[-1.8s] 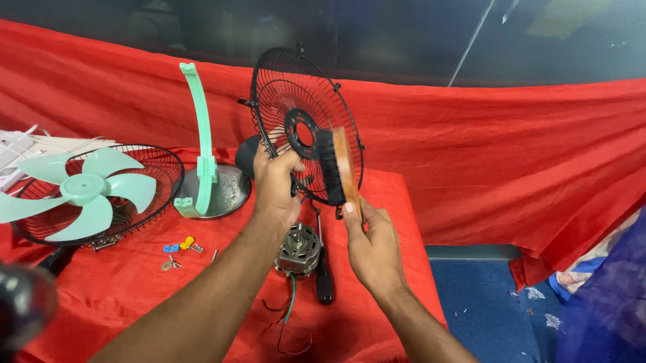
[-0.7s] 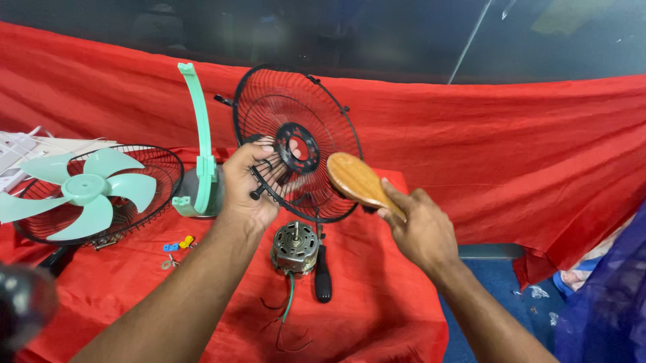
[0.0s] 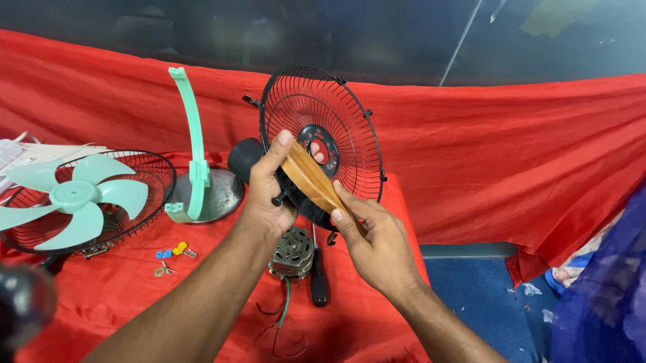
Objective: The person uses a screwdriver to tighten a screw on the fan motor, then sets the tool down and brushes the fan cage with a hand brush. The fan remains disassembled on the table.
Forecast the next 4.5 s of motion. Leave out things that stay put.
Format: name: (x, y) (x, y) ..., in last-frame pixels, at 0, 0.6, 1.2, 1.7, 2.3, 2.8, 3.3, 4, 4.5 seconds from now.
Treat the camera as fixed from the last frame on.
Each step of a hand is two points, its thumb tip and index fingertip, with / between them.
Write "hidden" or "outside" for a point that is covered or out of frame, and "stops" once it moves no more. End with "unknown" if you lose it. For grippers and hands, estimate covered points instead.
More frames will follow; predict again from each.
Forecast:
black wire fan cage with center ring: (320, 147) (329, 148) (312, 144) (298, 139) (318, 147) (324, 173) (326, 175) (296, 150) (312, 162)
wooden hand brush with black bristles: (317, 190) (313, 172) (306, 181) (347, 184) (301, 161) (337, 150) (324, 155) (303, 195) (365, 179)
left hand: (282, 134)/(296, 140) (318, 150)/(313, 143) (267, 123)/(290, 132) (244, 113)/(282, 123) (267, 122)/(298, 132) (281, 142)/(309, 155) (289, 144)/(315, 150) (265, 125)/(280, 139) (277, 129)/(301, 146)
right hand: (335, 213)/(338, 181) (331, 204)/(335, 176) (325, 207)/(329, 179) (366, 210)/(370, 182) (316, 186)/(321, 158) (341, 172)/(358, 154) (327, 180)/(342, 154) (324, 226)/(320, 194) (372, 202)/(384, 179)

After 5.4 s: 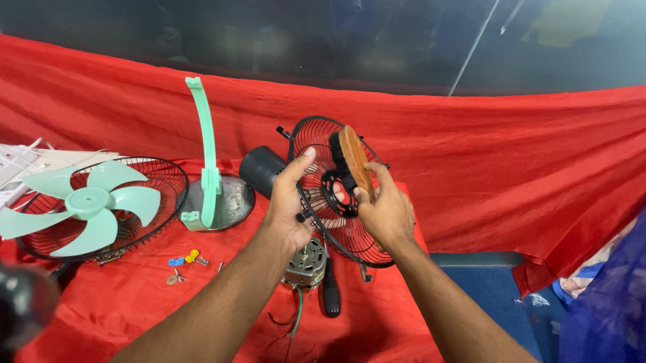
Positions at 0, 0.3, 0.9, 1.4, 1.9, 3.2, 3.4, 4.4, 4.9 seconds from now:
black wire fan cage with center ring: (341, 192) (344, 200) (320, 170) (343, 191) (326, 180) (320, 165) (327, 168) (350, 219) (333, 202)
wooden hand brush with black bristles: (355, 169) (356, 178) (336, 222) (380, 188) (325, 203) (354, 212) (367, 208) (359, 148) (370, 175)
left hand: (306, 150)/(334, 167) (318, 160)/(339, 181) (289, 138)/(300, 151) (306, 149)/(333, 173) (292, 149)/(310, 163) (303, 143)/(305, 149) (315, 143)/(314, 152) (285, 130)/(334, 178) (282, 129)/(312, 170)
right hand: (358, 192)/(369, 164) (352, 195)/(366, 172) (351, 249)/(348, 215) (381, 212)/(392, 184) (332, 227)/(331, 188) (372, 234)/(366, 205) (380, 230)/(380, 204) (378, 174)/(382, 135) (382, 204)/(391, 170)

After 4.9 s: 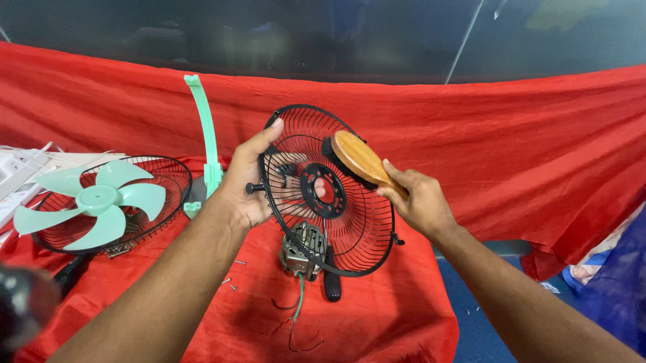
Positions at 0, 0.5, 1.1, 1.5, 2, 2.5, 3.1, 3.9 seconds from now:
black wire fan cage with center ring: (325, 190) (300, 172) (308, 151) (342, 159) (326, 160) (314, 144) (309, 127) (345, 152)
wooden hand brush with black bristles: (363, 164) (344, 217) (317, 209) (332, 149) (348, 165) (330, 173) (355, 145) (446, 158)
left hand: (273, 120)/(303, 160) (276, 120)/(290, 145) (281, 108)/(291, 121) (307, 123)/(327, 131) (292, 132)/(319, 143) (290, 119)/(309, 130) (274, 110)/(298, 110) (322, 129)/(329, 124)
right hand: (376, 192)/(384, 159) (360, 239)/(357, 224) (340, 241)/(334, 216) (341, 180)/(352, 157) (351, 192)/(372, 171) (338, 201)/(344, 177) (327, 185)/(360, 154) (407, 158)/(398, 166)

